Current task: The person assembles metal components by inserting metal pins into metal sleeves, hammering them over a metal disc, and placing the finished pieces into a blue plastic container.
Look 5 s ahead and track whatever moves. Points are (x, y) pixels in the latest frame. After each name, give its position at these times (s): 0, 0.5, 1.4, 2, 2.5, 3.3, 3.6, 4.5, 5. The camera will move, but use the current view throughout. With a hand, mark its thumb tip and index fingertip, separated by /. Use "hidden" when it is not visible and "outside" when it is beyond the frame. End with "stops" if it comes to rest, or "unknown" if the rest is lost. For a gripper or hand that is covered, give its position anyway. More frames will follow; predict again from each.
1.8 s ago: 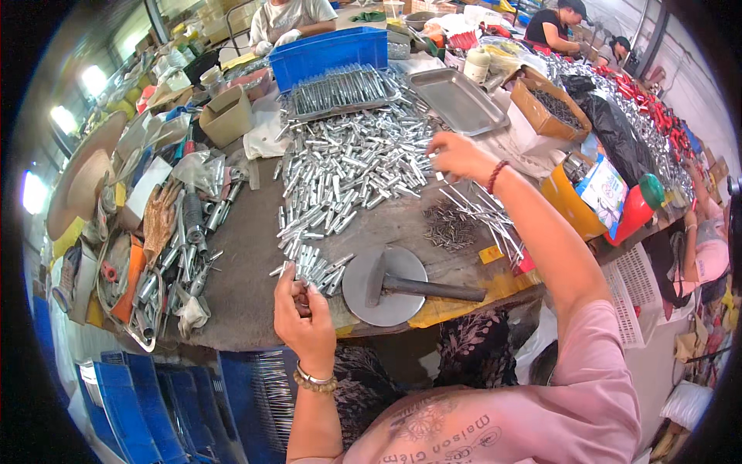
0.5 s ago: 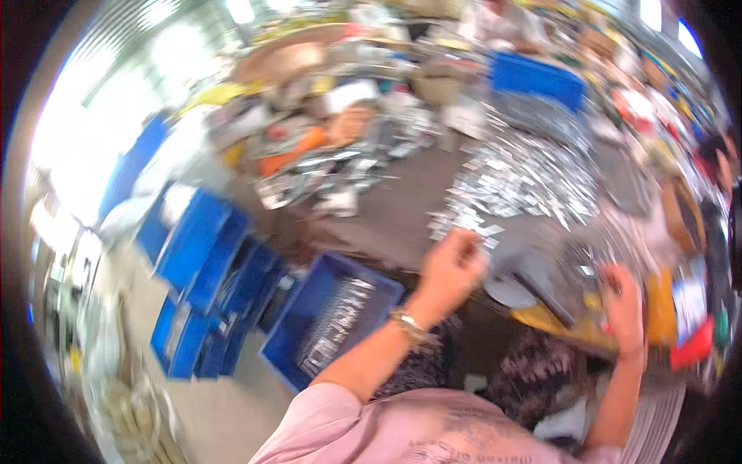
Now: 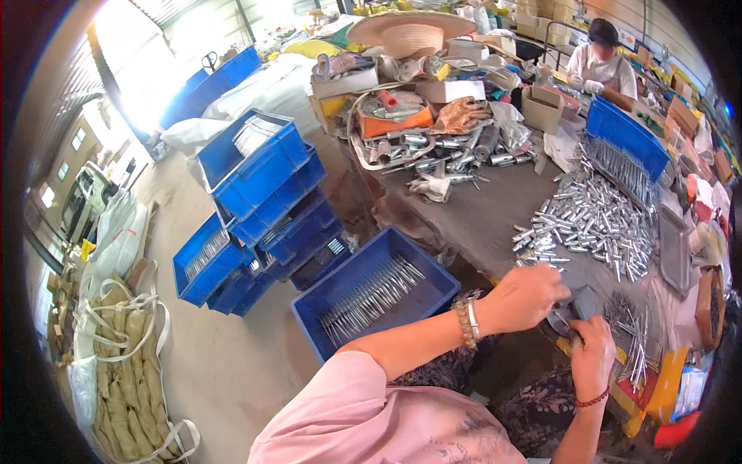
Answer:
short silver metal sleeve: (561, 302) (562, 319) (548, 314) stops
left hand: (548, 303)/(564, 294) (552, 318)/(558, 310) (536, 327)/(547, 319) (540, 317)/(545, 310) stops
right hand: (581, 343)/(577, 327) (580, 347)/(579, 335) (567, 354)/(572, 343) (570, 358)/(574, 345) (575, 348)/(574, 342) (571, 348)/(571, 343) (567, 346)/(568, 337) (590, 328)/(596, 317) (563, 330)/(565, 320)

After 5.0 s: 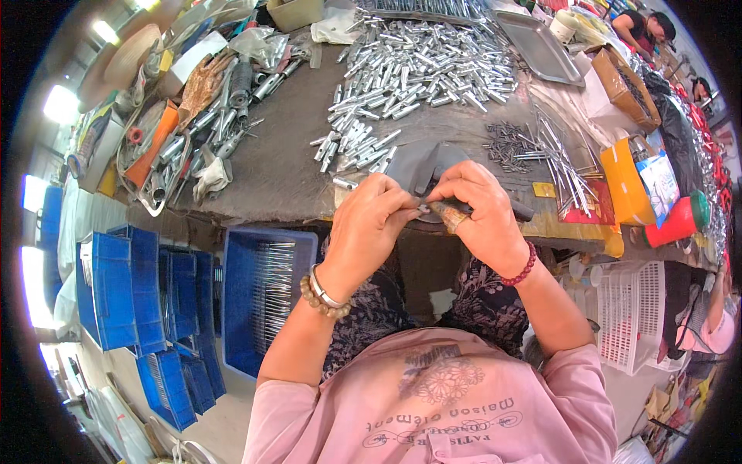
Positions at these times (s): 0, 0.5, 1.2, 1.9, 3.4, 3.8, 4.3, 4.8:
dark-handled hammer: (441, 176) (441, 176) (467, 184) (456, 173) stops
left hand: (409, 215)/(412, 203) (412, 213)/(410, 206) (410, 211)/(408, 204) (408, 212)/(408, 201) (264, 335)/(251, 333) (261, 341)/(261, 339) (210, 278)/(214, 282) (347, 191)/(344, 181)
right hand: (446, 210)/(439, 199) (450, 214)/(439, 201) (500, 230)/(478, 189) (488, 200)/(470, 173) (472, 195)/(481, 159) (475, 195)/(472, 167) (474, 204)/(470, 174) (506, 240)/(506, 213)

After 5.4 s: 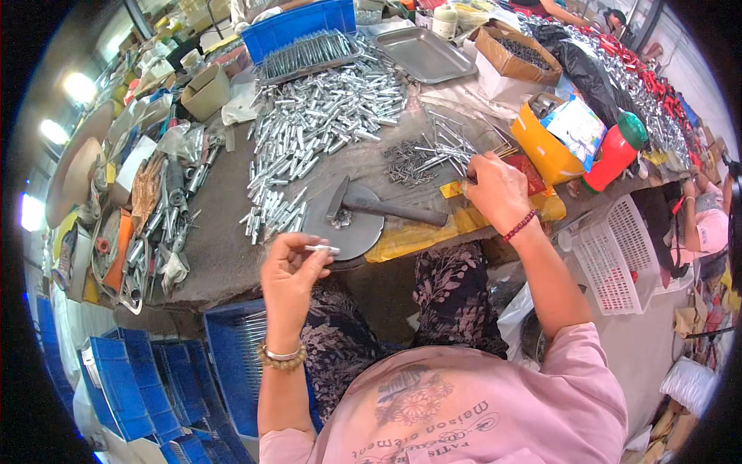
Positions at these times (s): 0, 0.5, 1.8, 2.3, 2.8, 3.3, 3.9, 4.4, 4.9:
dark-handled hammer: (377, 209) (377, 209) (377, 209) (377, 209) (377, 209) (377, 209) (372, 209) (356, 231) (362, 213)
short silver metal sleeve: (322, 248) (334, 250) (336, 247) stops
long thin metal pin: hidden (422, 192) (353, 242) (370, 237) hidden hidden (368, 235) (359, 238) (360, 238)
left hand: (322, 249)/(315, 236) (328, 255)/(325, 246) stops
right hand: (471, 185)/(476, 175) (436, 206)/(434, 193) (382, 241)/(378, 238) (407, 184)/(399, 174) (363, 236)/(351, 228) (359, 243)/(344, 238) (405, 224)/(372, 195) (402, 244)/(361, 222) (396, 237)/(378, 226)

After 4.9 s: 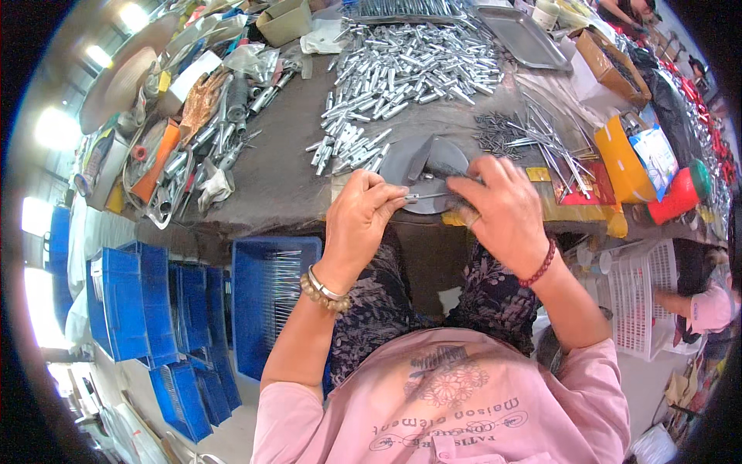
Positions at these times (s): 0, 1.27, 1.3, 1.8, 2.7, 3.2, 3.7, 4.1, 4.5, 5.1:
dark-handled hammer: (448, 169) (449, 172) (449, 172) (449, 172) (449, 172) (444, 173) (493, 178) (478, 182) (474, 186) (444, 186)
short silver metal sleeve: (410, 197) (254, 329) (257, 333) hidden hidden (241, 255) (387, 171) (388, 180) (403, 188) (404, 189)
long thin metal pin: (436, 195) hidden hidden hidden hidden (270, 280) (429, 201) (437, 188) (435, 184) (449, 181)
left hand: (399, 204)/(400, 191) (267, 323)/(254, 318) (267, 330)/(255, 327) (285, 343)/(282, 343) (270, 349)/(265, 349) (249, 265)/(244, 240) (403, 180)/(390, 168) (409, 187)/(399, 180) (401, 194)/(398, 184) (397, 197)/(395, 186)
right hand: (474, 204)/(460, 187) (480, 191)/(474, 160) (479, 190)/(474, 159) (479, 192)/(477, 157) (452, 216)/(449, 178) (469, 195)/(459, 165) (507, 218)/(505, 185) (493, 224)/(489, 176) (491, 222)/(480, 172) (476, 223)/(444, 179)

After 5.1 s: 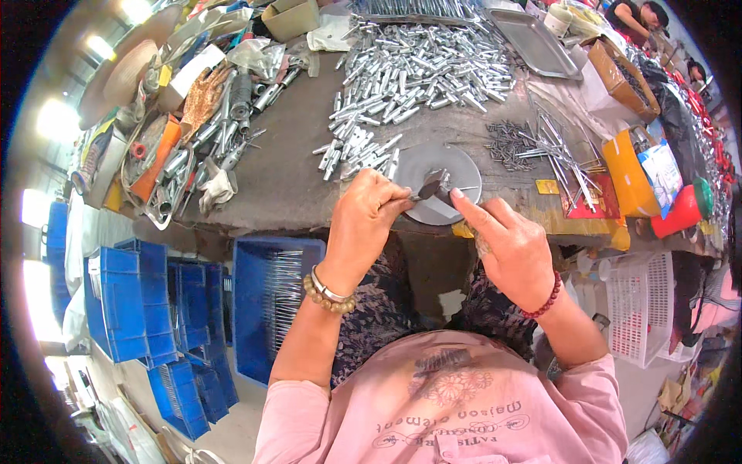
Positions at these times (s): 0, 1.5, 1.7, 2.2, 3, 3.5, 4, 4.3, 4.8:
dark-handled hammer: (454, 197) (467, 179) stops
short silver metal sleeve: (412, 197) (392, 216) (327, 238) hidden hidden hidden hidden hidden hidden
long thin metal pin: (458, 190) (410, 256) (345, 269) hidden hidden hidden hidden hidden hidden
short silver metal sleeve: hidden (417, 169) (417, 169) (417, 169) (417, 169) (417, 169) (416, 189) (413, 196) (416, 202)
long thin metal pin: hidden hidden hidden hidden hidden hidden hidden (560, 182) (451, 203)
left hand: (404, 205)/(403, 194) (396, 237)/(372, 207) (338, 257)/(315, 234) (269, 353)/(265, 352) (234, 291)/(233, 293) (408, 192)/(429, 128) (404, 197)/(396, 184) (403, 199)/(398, 190) (410, 206)/(409, 197)
right hand: (484, 235)/(456, 191) (426, 286)/(413, 260) (458, 246)/(447, 213) (486, 201)/(484, 168) (476, 227)/(473, 185) (538, 229)/(540, 195) (565, 198)/(569, 172) (566, 209)/(567, 183) (473, 216)/(467, 204)

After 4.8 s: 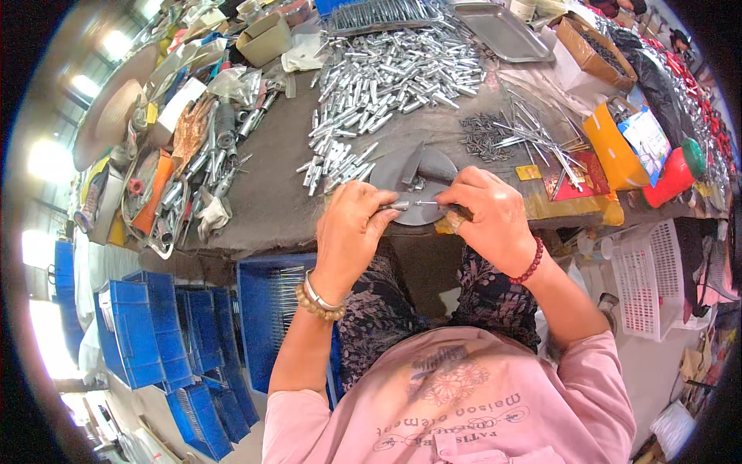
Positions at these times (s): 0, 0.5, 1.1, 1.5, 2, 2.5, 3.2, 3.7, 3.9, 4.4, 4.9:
dark-handled hammer: (438, 175) (438, 175) (438, 175) (438, 175) (438, 175) (438, 175) (448, 176) (440, 183) (434, 195) (439, 185) (439, 185)
long thin metal pin: (431, 203) (424, 207) (434, 204) (436, 205) (435, 204) (436, 206) (438, 210) (433, 204) (429, 204) (427, 208) (428, 245)
left hand: (392, 212)/(390, 203) (393, 215)/(393, 202) (393, 220)/(394, 207) (393, 219)/(393, 208) (392, 217)/(394, 206) (394, 217)/(394, 206) (393, 217)/(394, 203) (390, 216)/(391, 204) (393, 216)/(393, 204) (392, 216)/(394, 204) (397, 231)/(371, 197)
right hand: (455, 213)/(447, 202) (452, 209)/(442, 206) (476, 171)/(467, 159) (466, 145)/(460, 135) (447, 185)/(441, 170) (424, 207)/(416, 197) (479, 204)/(461, 168) (477, 213)/(447, 176) (486, 221)/(459, 186) (463, 213)/(447, 197) (443, 272)/(434, 250)

